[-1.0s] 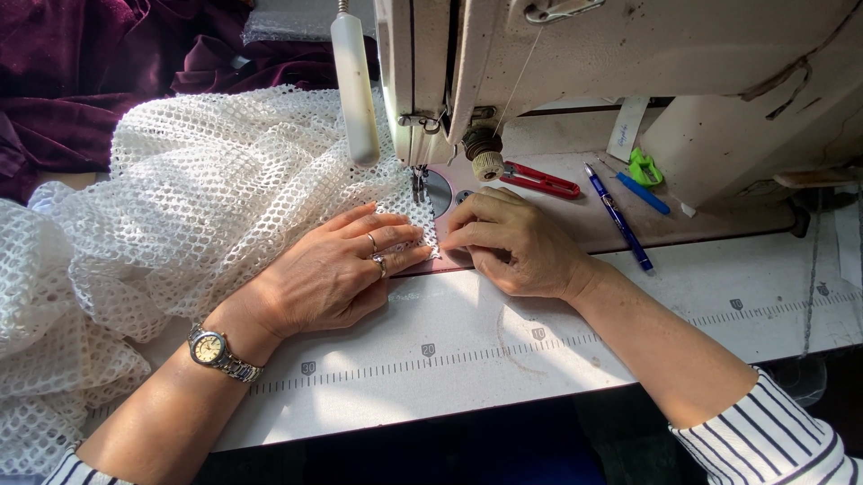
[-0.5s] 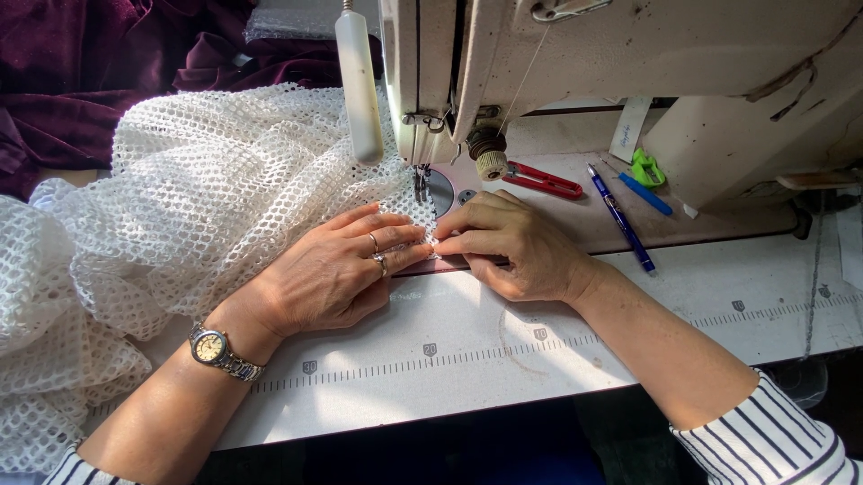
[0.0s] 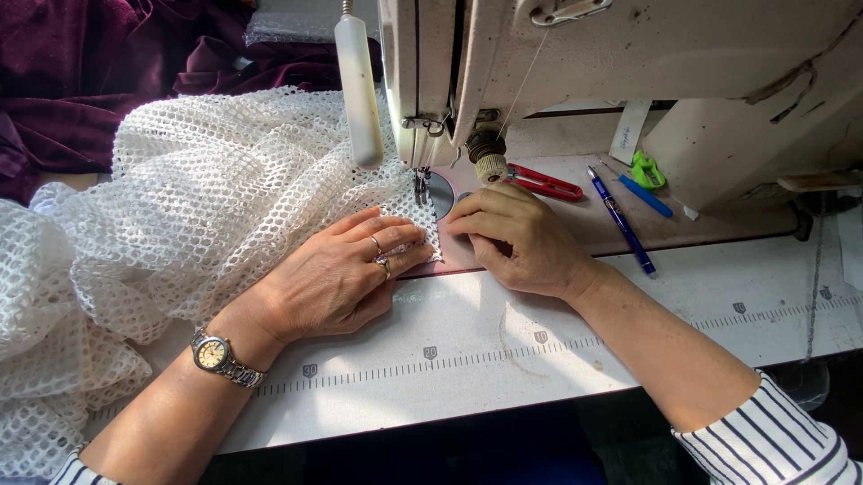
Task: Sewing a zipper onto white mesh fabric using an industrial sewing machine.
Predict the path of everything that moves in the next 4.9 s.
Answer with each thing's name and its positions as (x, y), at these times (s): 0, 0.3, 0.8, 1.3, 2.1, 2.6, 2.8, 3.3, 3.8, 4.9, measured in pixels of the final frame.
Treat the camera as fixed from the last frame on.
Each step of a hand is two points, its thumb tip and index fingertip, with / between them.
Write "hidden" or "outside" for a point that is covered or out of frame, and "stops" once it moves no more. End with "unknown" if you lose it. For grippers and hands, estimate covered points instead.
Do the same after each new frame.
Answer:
left hand: (392, 283)/(426, 253) (389, 281)/(428, 251) (388, 284)/(424, 251) (386, 287)/(424, 253) (387, 285)/(425, 251) (389, 278)/(428, 243) (388, 266)/(425, 230) (385, 266)/(422, 233) (386, 271)/(422, 239) (384, 268)/(417, 241)
right hand: (468, 232)/(450, 236) (466, 232)/(447, 238) (465, 233)/(445, 235) (461, 235)/(440, 236) (458, 234)/(437, 234) (460, 237)/(437, 236) (457, 230)/(433, 223) (458, 238)/(437, 239) stops

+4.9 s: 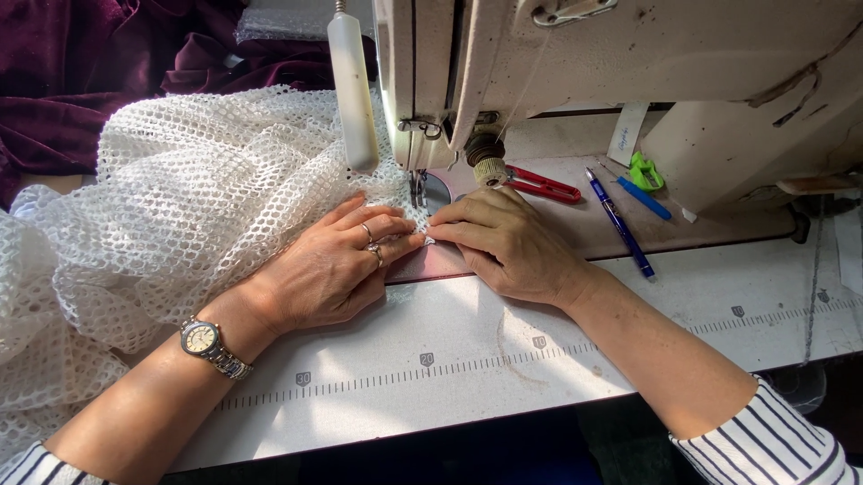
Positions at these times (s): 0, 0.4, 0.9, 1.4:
left hand: (381, 272)/(415, 244) (381, 249)/(415, 224) (382, 257)/(410, 233) (376, 240)/(404, 218)
right hand: (458, 239)/(435, 238) (457, 228)/(430, 219) (448, 238)/(431, 237) (449, 236)/(431, 229)

